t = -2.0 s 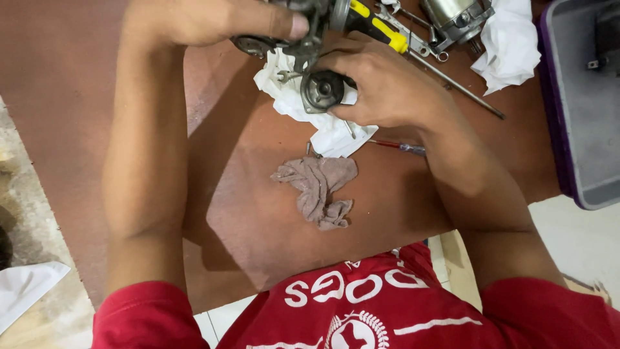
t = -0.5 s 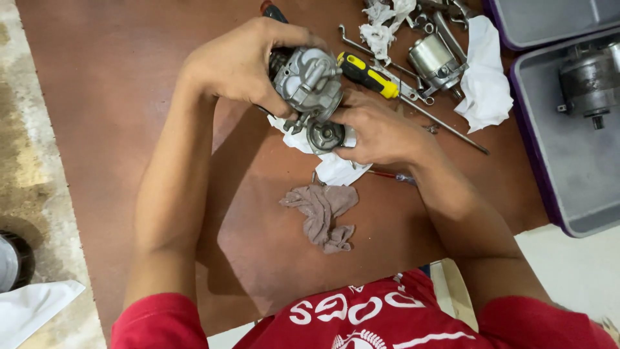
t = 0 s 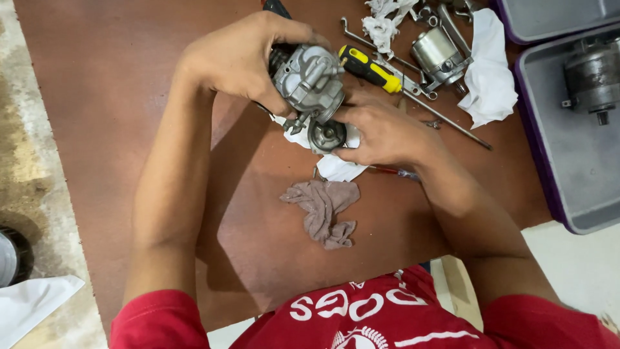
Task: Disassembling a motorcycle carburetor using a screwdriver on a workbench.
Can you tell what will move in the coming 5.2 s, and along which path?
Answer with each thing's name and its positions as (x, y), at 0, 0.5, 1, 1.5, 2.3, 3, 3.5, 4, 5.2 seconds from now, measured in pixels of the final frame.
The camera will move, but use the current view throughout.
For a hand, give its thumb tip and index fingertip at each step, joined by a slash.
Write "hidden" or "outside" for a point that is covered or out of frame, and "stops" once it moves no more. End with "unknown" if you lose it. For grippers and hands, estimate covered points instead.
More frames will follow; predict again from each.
grey metal carburetor body: (308, 82) (308, 79) (310, 77) (319, 67) (296, 38) outside outside (267, 73) (281, 165)
round metal carburetor cap: (327, 134) (308, 151) (312, 149) (312, 149) (312, 149) (312, 155) (310, 153) (315, 156) (337, 89)
left hand: (283, 114)/(328, 62) (284, 115)/(331, 56) (283, 116)/(334, 51) (293, 104)/(326, 14) (284, 77)/outside outside outside (260, 108)/(266, 30) (280, 192)/(275, 139)
right hand: (344, 153)/(323, 118) (322, 163)/(302, 138) (329, 134)/(343, 108) (333, 108)/(347, 99) (332, 120)/(330, 104) (315, 169)/(306, 138) (317, 165)/(304, 135) (317, 168)/(310, 139) (329, 99)/(337, 73)

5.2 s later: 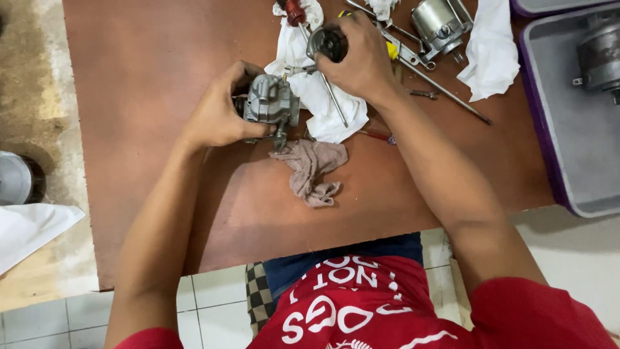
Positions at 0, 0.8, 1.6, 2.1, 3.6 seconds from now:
grey metal carburetor body: (268, 105) (266, 97) (265, 94) (264, 94) (269, 87)
round metal carburetor cap: (326, 44) (329, 42) (323, 32) (318, 22) (318, 22)
long screwdriver with red and black handle: (303, 31) (303, 31) (303, 31) (319, 6) outside
left hand: (265, 131)/(264, 80) (271, 123)/(261, 76) (238, 101)/(255, 70) (269, 129)/(254, 65) (271, 121)/(254, 56)
right hand: (321, 56)/(328, 30) (328, 43)/(331, 38) (323, 62)/(326, 47) (333, 45)/(326, 10) outside

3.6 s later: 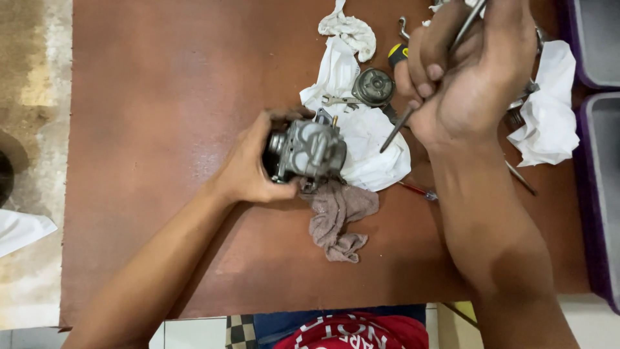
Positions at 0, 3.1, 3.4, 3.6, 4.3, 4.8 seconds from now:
left hand: (303, 185)/(300, 116) (296, 173)/(292, 115) (296, 173)/(291, 119) (295, 174)/(291, 118) (293, 176)/(290, 118) (297, 167)/(291, 118)

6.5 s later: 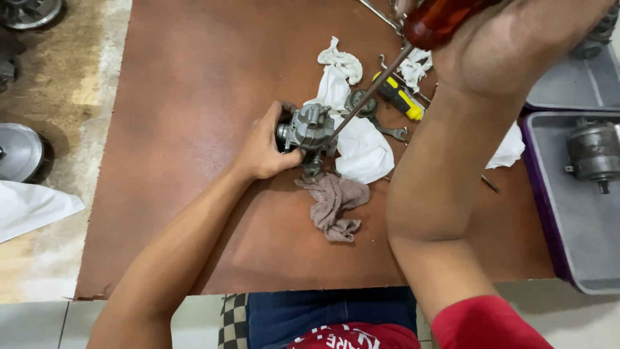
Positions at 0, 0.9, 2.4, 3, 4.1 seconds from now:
long screwdriver with red and black handle: (405, 53) (410, 78) (410, 49) (368, 70) (384, 71)
right hand: outside (469, 142)/(440, 137) outside/(427, 4) (390, 43)/(381, 35) (408, 49)/(383, 44)

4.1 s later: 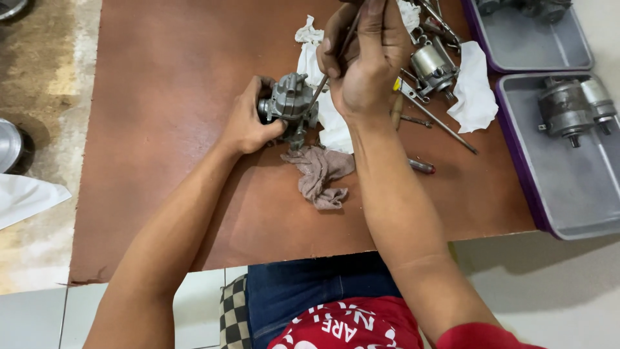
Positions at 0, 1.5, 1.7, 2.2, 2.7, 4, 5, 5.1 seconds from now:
long screwdriver with red and black handle: (353, 27) (366, 25) (361, 25) (336, 38) (336, 43) outside outside outside
right hand: (374, 3)/outside outside outside/(359, 0) (349, 4)/outside (344, 7)/(331, 4) (342, 27)/(329, 19) (335, 26)/(320, 23) (326, 27)/(321, 21)

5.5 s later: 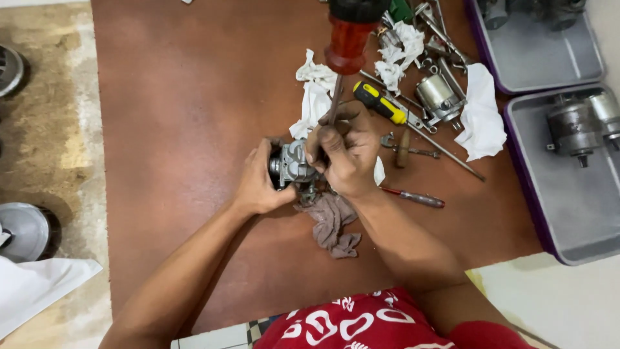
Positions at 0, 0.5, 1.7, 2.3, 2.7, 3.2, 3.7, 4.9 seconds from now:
long screwdriver with red and black handle: (340, 80) (346, 75) (374, 60) (405, 82) (379, 66) (384, 67) (411, 66) (387, 66)
right hand: (329, 128)/(322, 118) (340, 123)/(321, 118) (360, 112)/(335, 104) (388, 113)/(370, 106) (374, 88)/(361, 86) (378, 86)/(365, 84) (395, 87)/(385, 88) (377, 94)/(380, 68)

